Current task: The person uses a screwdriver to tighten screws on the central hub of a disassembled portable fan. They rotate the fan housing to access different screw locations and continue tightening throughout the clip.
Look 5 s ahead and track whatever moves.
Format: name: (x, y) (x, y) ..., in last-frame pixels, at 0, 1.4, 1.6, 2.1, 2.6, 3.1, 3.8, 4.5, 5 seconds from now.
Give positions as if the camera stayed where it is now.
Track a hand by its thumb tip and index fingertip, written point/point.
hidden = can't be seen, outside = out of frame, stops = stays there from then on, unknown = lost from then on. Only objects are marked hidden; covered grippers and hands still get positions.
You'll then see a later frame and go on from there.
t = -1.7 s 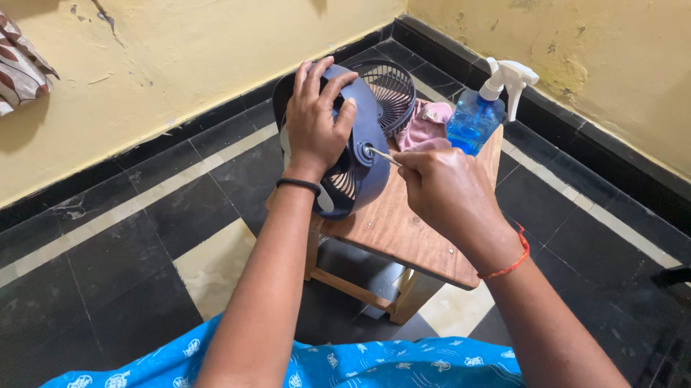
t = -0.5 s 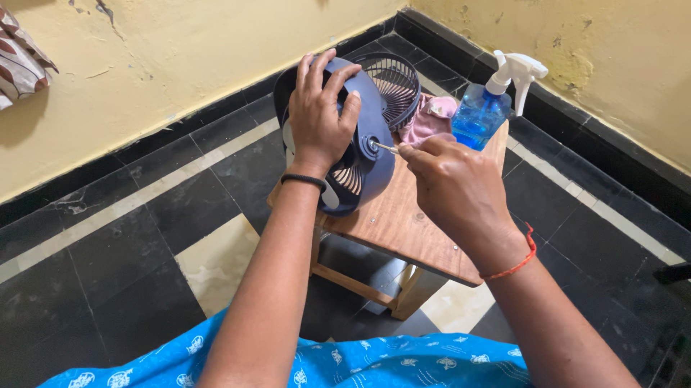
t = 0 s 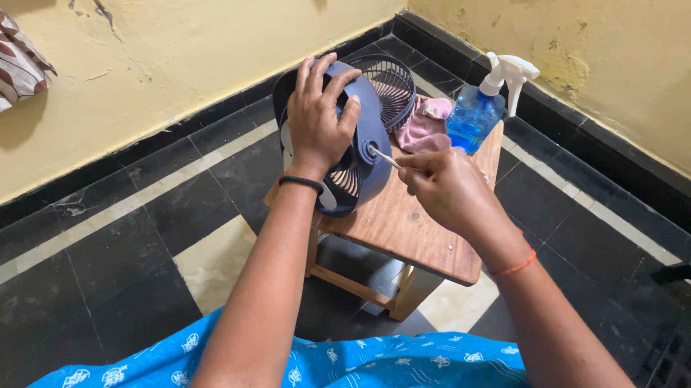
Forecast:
clear-handled screwdriver: (398, 166) (388, 147) (397, 148) (419, 130) (421, 141) (422, 137) (419, 136) (413, 142) (414, 144)
right hand: (402, 172)/(399, 161) (407, 138)/(410, 143) (412, 147)/(411, 153) (431, 135)/(432, 125) (425, 141)/(428, 129) (428, 136)/(431, 125) (427, 136)/(435, 124) (416, 146)/(428, 141) (419, 145)/(436, 145)

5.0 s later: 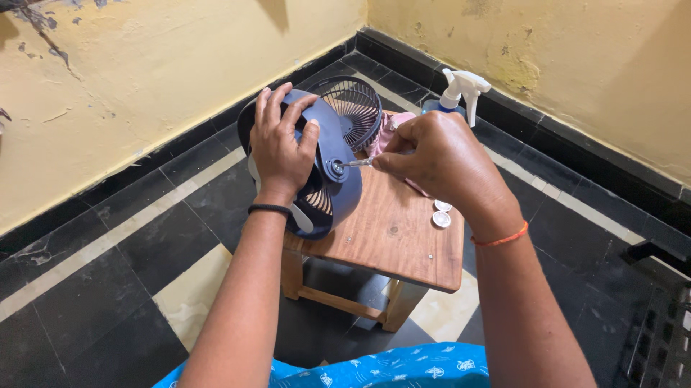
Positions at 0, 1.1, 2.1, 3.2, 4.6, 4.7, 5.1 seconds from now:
dark blue portable fan: (307, 165) (306, 166) (301, 167) (294, 174) (285, 180) (286, 182) (290, 175)
clear-handled screwdriver: (373, 162) (366, 166) (371, 183) (344, 178) (345, 173) (346, 175) (351, 176)
left hand: (313, 123)/(312, 99) (310, 122)/(309, 98) (313, 129)/(312, 102) (327, 156)/(319, 120) (320, 198)/(307, 120) (319, 196)/(307, 121) (314, 179)/(306, 119)
right hand: (377, 162)/(393, 161) (378, 176)/(382, 169) (378, 194)/(379, 178) (325, 200)/(351, 177) (338, 193)/(348, 178) (339, 194)/(351, 180) (338, 190)/(348, 163)

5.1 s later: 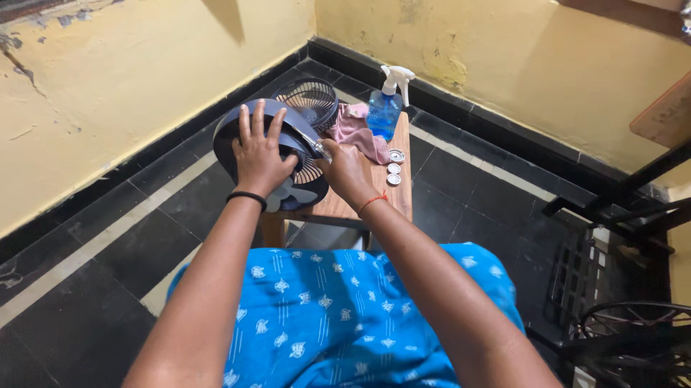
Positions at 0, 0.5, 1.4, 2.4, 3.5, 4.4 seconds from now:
clear-handled screwdriver: (323, 152) (319, 141) (333, 140) stops
left hand: (293, 159)/(283, 110) (275, 145)/(270, 108) (266, 140)/(278, 109) (262, 146)/(278, 115) (261, 148)/(276, 116) (317, 158)/(288, 128)
right hand: (314, 163)/(320, 142) (303, 151)/(311, 132) (329, 146)/(325, 138) (341, 143)/(332, 141) (342, 146)/(333, 143) (342, 148)/(336, 145)

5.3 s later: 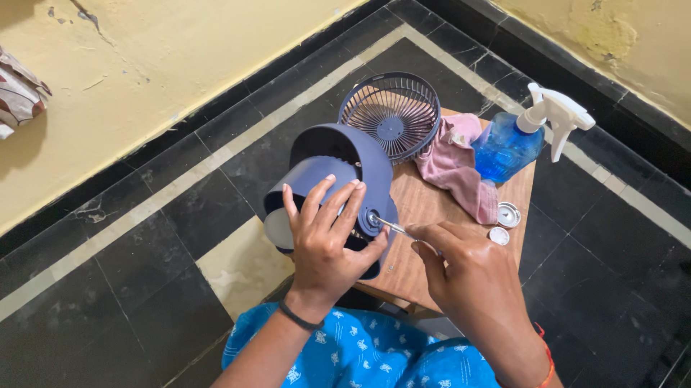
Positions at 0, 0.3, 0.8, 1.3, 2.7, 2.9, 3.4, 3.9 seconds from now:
clear-handled screwdriver: (407, 232) (408, 232) (410, 224) (408, 211) (398, 215) (407, 216) (395, 218) (397, 210)
left hand: (382, 230)/(365, 188) (389, 234)/(364, 185) (385, 225)/(366, 178) (382, 219)/(366, 178) (383, 222)/(366, 182) (383, 225)/(370, 184) (379, 221)/(368, 180) (384, 225)/(376, 175)
right hand: (414, 245)/(412, 234) (417, 247)/(413, 234) (422, 239)/(414, 228) (427, 221)/(414, 212) (426, 223)/(405, 211) (407, 227)/(409, 216) (396, 222)/(405, 229) (420, 216)/(413, 214)

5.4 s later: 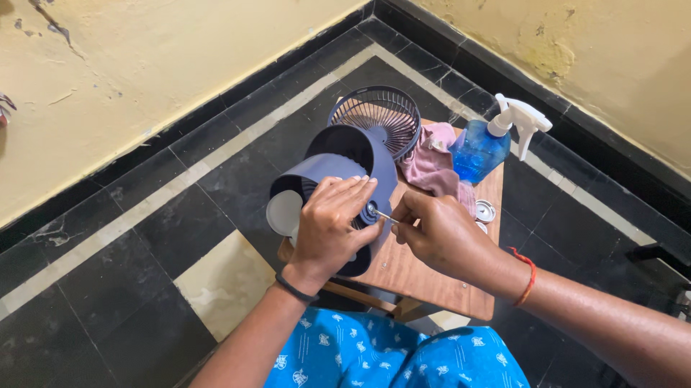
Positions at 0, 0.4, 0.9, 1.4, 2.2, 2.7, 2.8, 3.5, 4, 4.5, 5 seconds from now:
clear-handled screwdriver: (397, 222) (396, 219) (398, 219) (393, 209) (398, 219) (435, 215) (435, 212) (410, 222) (407, 222) (408, 218) (395, 210)
left hand: (378, 218)/(375, 182) (382, 218)/(378, 182) (383, 217)/(376, 181) (384, 219)/(377, 164) (382, 224)/(386, 170) (384, 223)/(391, 175) (385, 222)/(392, 174) (382, 223)/(385, 164) (382, 220)/(383, 162) (381, 219)/(382, 161) (384, 222)/(386, 167)
right hand: (398, 227)/(399, 223) (397, 223)/(397, 220) (397, 225)/(397, 219) (412, 215)/(399, 208) (398, 224)/(394, 220) (409, 229)/(402, 211) (410, 230)/(402, 215) (402, 225)/(398, 218) (398, 222)/(398, 215) (397, 220)/(396, 210) (400, 216)/(396, 210)

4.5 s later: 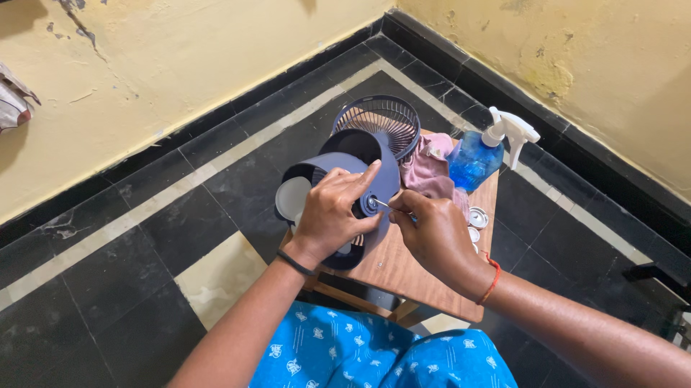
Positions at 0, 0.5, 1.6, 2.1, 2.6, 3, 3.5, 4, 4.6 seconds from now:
clear-handled screwdriver: (403, 212) (391, 205) (426, 231) (431, 204) (401, 210) (399, 210) (396, 210) (386, 202) (416, 190)

